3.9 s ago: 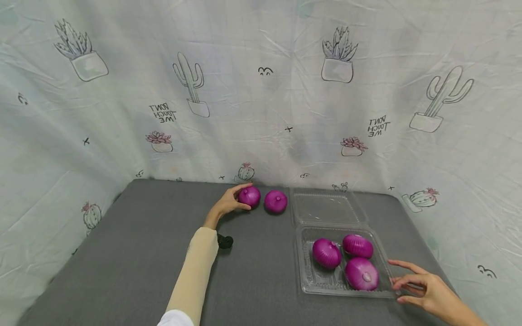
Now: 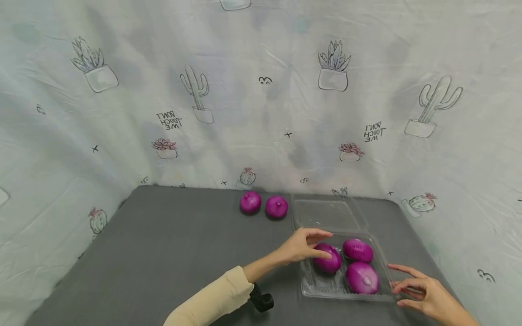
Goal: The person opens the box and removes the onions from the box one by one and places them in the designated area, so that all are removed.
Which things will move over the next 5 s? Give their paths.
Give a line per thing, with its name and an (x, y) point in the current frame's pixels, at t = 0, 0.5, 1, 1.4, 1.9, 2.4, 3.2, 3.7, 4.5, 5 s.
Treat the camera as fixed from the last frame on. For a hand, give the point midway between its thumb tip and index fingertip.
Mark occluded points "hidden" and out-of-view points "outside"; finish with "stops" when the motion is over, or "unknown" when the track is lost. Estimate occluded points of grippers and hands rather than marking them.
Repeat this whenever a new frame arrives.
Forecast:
purple onion: (328, 259) (328, 259) (328, 259) (326, 257) (327, 265) (331, 261) (331, 242) (316, 239) (286, 258) (274, 261)
left hand: (330, 247) (336, 246) (336, 246) (337, 248) (332, 266) (336, 266) (340, 249) (326, 244) (296, 264) (283, 270)

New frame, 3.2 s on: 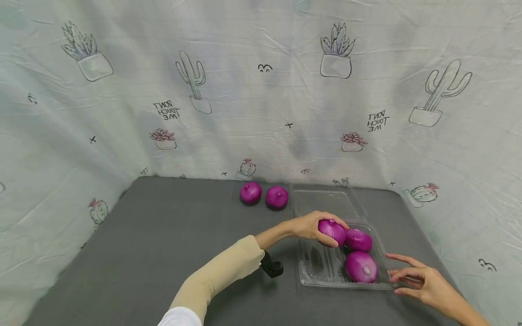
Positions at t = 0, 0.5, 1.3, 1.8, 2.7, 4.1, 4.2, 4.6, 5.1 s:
purple onion: (332, 233) (317, 230) (287, 249) (275, 253) (252, 243) (223, 196) (222, 197) (222, 198) (222, 194)
left hand: (341, 240) (327, 236) (297, 256) (284, 261) (259, 247) (227, 198) (225, 196) stops

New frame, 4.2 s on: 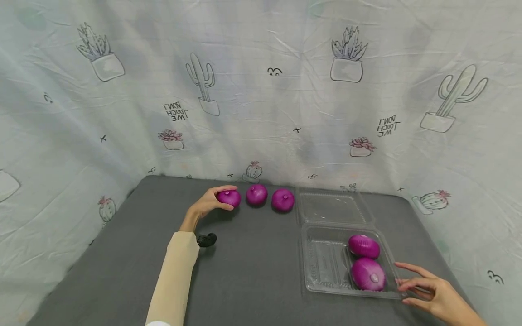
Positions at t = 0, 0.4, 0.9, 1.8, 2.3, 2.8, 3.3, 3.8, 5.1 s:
left hand: (232, 198) (231, 198) (230, 195) (228, 194) (224, 193) (211, 193) (213, 202) (237, 210) (363, 274)

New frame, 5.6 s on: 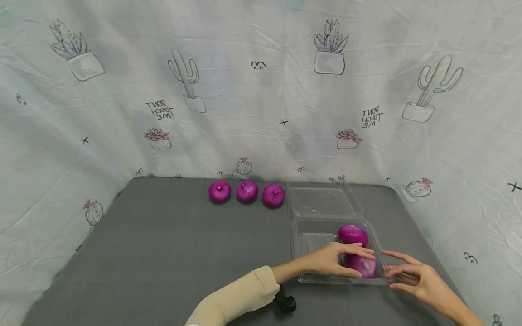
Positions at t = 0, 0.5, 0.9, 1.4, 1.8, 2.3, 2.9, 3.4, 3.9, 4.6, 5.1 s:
purple onion: (360, 264) (336, 254) (326, 246) (329, 242) (332, 240) (327, 244) (286, 267) (266, 274) (259, 248) (258, 227) (256, 226)
left hand: (367, 270) (351, 259) (331, 258) (337, 248) (339, 241) (336, 251) (294, 274) (271, 280) (265, 250) (263, 228) (261, 227)

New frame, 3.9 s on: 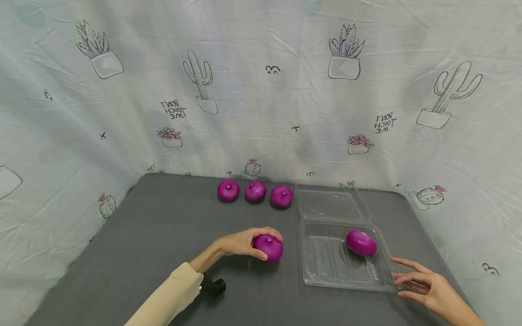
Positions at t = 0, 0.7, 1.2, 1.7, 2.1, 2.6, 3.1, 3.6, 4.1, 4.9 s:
purple onion: (268, 248) (266, 228) (265, 226) (274, 223) (280, 223) stops
left hand: (273, 251) (271, 229) (269, 228) (278, 225) (284, 225) (281, 226) (280, 225) (279, 221) (269, 207) (323, 228)

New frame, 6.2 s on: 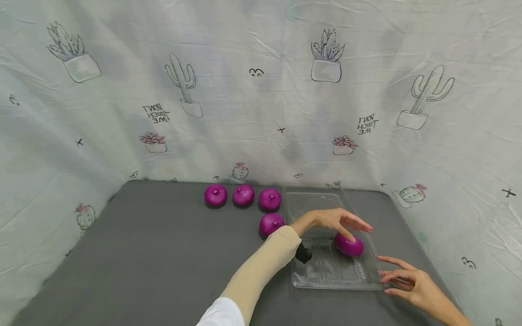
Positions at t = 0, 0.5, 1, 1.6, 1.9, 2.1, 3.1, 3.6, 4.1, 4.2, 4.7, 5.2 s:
purple onion: (349, 244) (353, 264) (355, 263) (345, 251) (334, 246) (333, 246) (317, 238) (297, 245) (272, 273) (265, 282) (246, 259) (243, 238)
left hand: (361, 238) (350, 250) (361, 268) (353, 259) (342, 258) (339, 255) (325, 244) (307, 250) (279, 283) (271, 291) (251, 267) (247, 244)

